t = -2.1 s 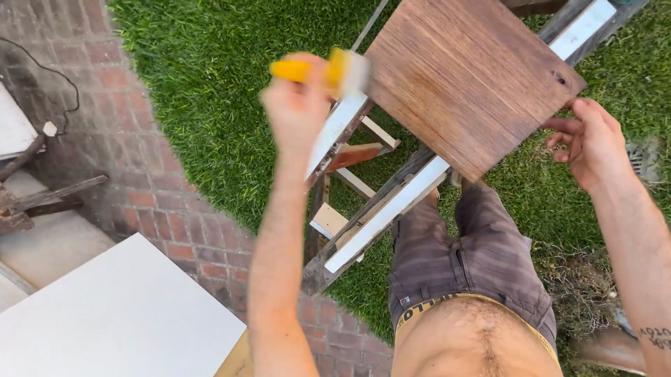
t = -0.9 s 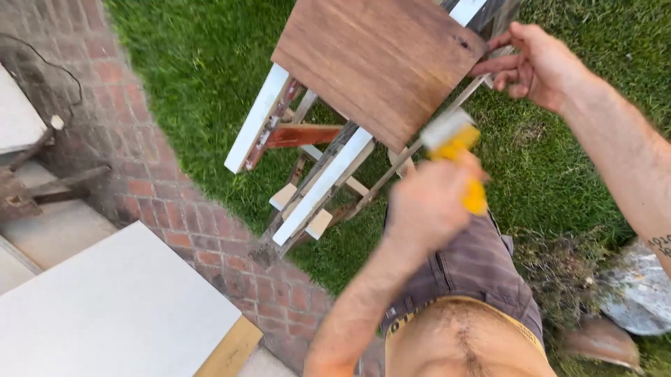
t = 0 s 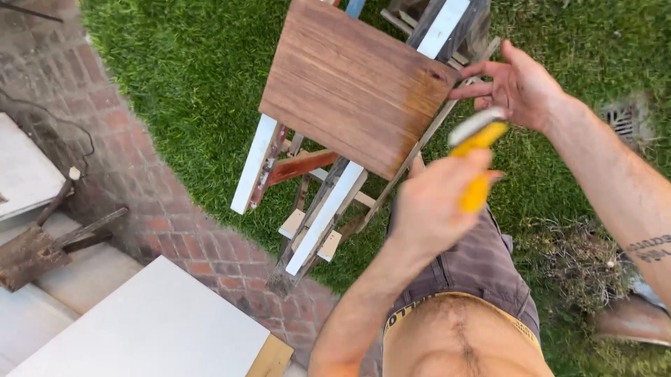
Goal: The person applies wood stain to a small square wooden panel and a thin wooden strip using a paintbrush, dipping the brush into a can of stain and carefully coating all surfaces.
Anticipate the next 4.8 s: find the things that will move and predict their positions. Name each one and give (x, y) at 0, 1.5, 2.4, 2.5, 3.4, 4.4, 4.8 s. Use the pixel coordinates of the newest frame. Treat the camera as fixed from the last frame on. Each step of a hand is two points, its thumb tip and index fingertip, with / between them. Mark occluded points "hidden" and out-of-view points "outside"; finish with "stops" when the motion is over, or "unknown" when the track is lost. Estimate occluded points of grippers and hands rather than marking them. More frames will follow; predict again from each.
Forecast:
yellow-handled paintbrush: (478, 152) (135, 80) outside outside outside outside (311, 143)
square wooden panel: (356, 87) (339, 92) (355, 55) (354, 54) (362, 57) (357, 58) (365, 54)
left hand: (482, 183)/(481, 160) (159, 109)/(150, 88) outside outside outside outside (299, 175)/(302, 155)
right hand: (505, 44)/(460, 80) (394, 180)/(381, 196) (479, 125)/(452, 147) (466, 137)/(455, 144) (475, 127)/(474, 139) (473, 120)/(476, 133) (463, 120)/(461, 131)

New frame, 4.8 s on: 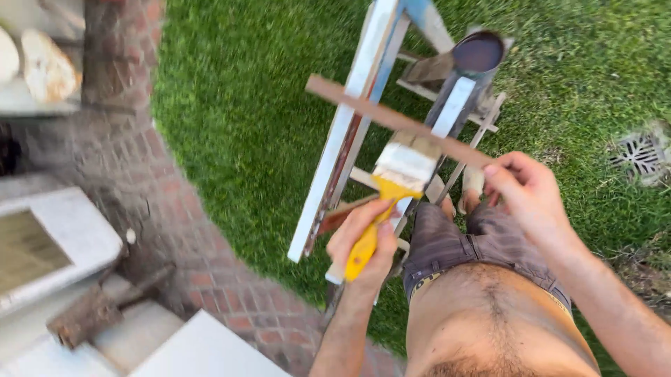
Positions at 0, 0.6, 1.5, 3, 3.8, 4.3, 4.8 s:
yellow-handled paintbrush: (390, 197) (313, 154) (241, 130) (443, 206) (464, 230) (495, 243) (460, 249)
square wooden panel: (401, 124) (403, 123) (405, 124) (409, 125) (414, 131) (411, 129) (409, 130)
left hand: (384, 217)/(385, 205) (311, 173)/(303, 159) (237, 131)/(240, 121) (449, 233)/(452, 213) (482, 264)/(484, 245) (498, 270)/(501, 251) (451, 258)/(461, 245)
right hand: (485, 170)/(485, 178) (488, 166)/(487, 176) (487, 167)/(487, 177) (527, 160)/(506, 167) (567, 149)/(509, 167) (567, 147)/(508, 167) (561, 146)/(509, 168)

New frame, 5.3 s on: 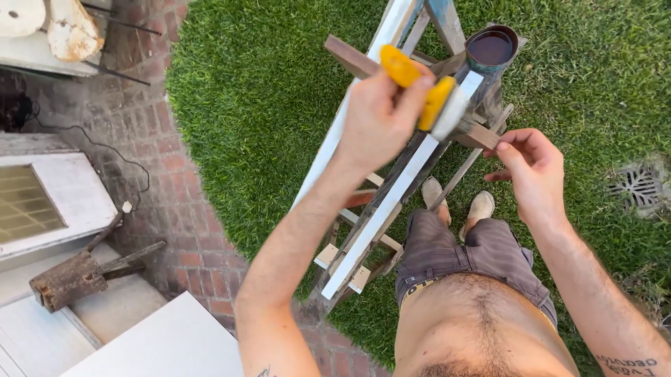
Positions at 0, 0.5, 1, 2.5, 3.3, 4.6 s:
yellow-handled paintbrush: (432, 99) (229, 19) (332, 135) (267, 86) (308, 65) outside
square wooden panel: (411, 94) (413, 97) (415, 92) (422, 89) (427, 90) (403, 116)
left hand: (425, 80)/(430, 80) (223, 19)/(228, 13) (309, 142)/(320, 134) (287, 81)/(283, 76) (335, 64)/(328, 60) (519, 7)/outside
right hand: (501, 146)/(500, 144) (495, 141)/(496, 135) (478, 144)/(481, 137) (491, 148)/(494, 136) (474, 161)/(483, 138) (548, 136)/(547, 128)

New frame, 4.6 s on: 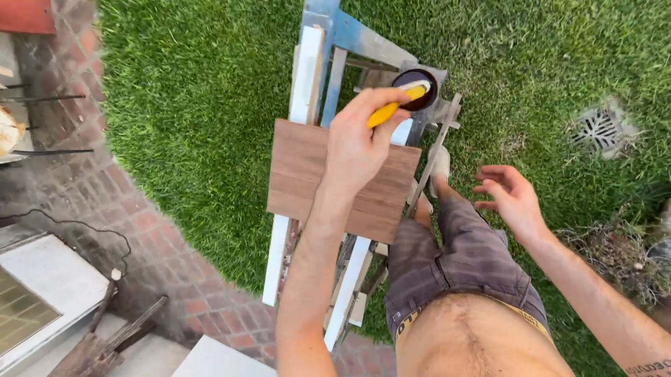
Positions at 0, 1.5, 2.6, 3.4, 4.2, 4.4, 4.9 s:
yellow-handled paintbrush: (401, 101) (359, 116) (365, 133) (316, 184) (247, 230) (222, 269) (261, 252)
left hand: (406, 110)/(406, 98) (344, 116)/(352, 113) (362, 139)/(355, 135) (304, 179)/(308, 177) (242, 237)/(245, 236) (224, 267)/(223, 263) (265, 260)/(258, 250)
right hand: (484, 182)/(482, 169) (436, 130)/(456, 71) (418, 122)/(416, 71) (395, 210)/(391, 188) (380, 226)/(378, 203) (378, 228)/(377, 203) (376, 230)/(375, 205)

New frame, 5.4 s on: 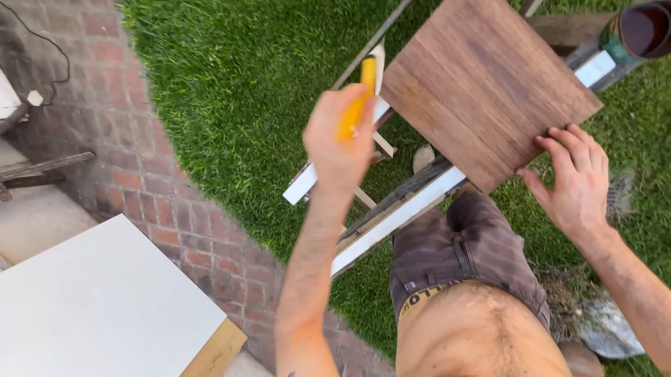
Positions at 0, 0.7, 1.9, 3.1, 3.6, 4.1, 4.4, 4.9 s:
yellow-handled paintbrush: (363, 89) (354, 70) (441, 17) outside (347, 59) (384, 76) (456, 22) outside
left hand: (377, 105)/(376, 100) (367, 71)/(365, 66) (446, 11)/(442, 12) outside (345, 46)/(349, 51) (367, 66)/(368, 62) (452, 27)/(450, 15) outside
right hand: (521, 174)/(543, 143) (522, 172)/(544, 142) (530, 169)/(554, 136) (532, 168)/(555, 135) (528, 169)/(551, 136) (528, 168)/(553, 135) (538, 167)/(560, 135) (547, 170)/(568, 137)

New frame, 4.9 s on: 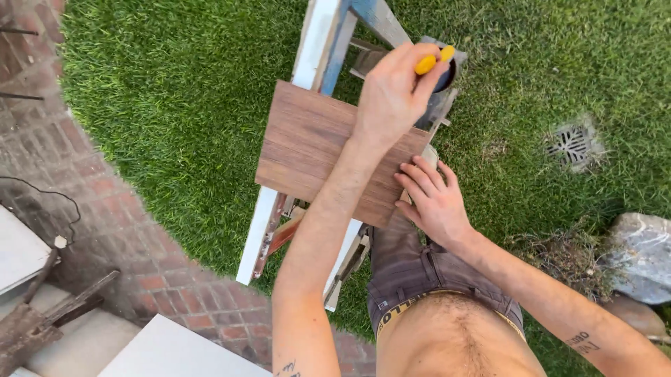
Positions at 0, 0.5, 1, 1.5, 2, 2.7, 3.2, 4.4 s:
yellow-handled paintbrush: (438, 60) (451, 50) (438, 50) (375, 83) (337, 142) (370, 267) (383, 266) (405, 214)
left hand: (443, 66)/(437, 55) (457, 53)/(449, 48) (442, 50)/(435, 42) (364, 71)/(365, 74) (330, 143)/(330, 143) (368, 275)/(364, 272) (383, 272)/(375, 268) (400, 220)/(401, 220)
right hand: (398, 202)/(397, 175) (401, 200)/(401, 173) (401, 201)/(402, 173) (402, 200)/(404, 174) (407, 195)/(410, 169) (484, 177)/(475, 166) (547, 186)/(535, 175) (571, 182)/(560, 172)

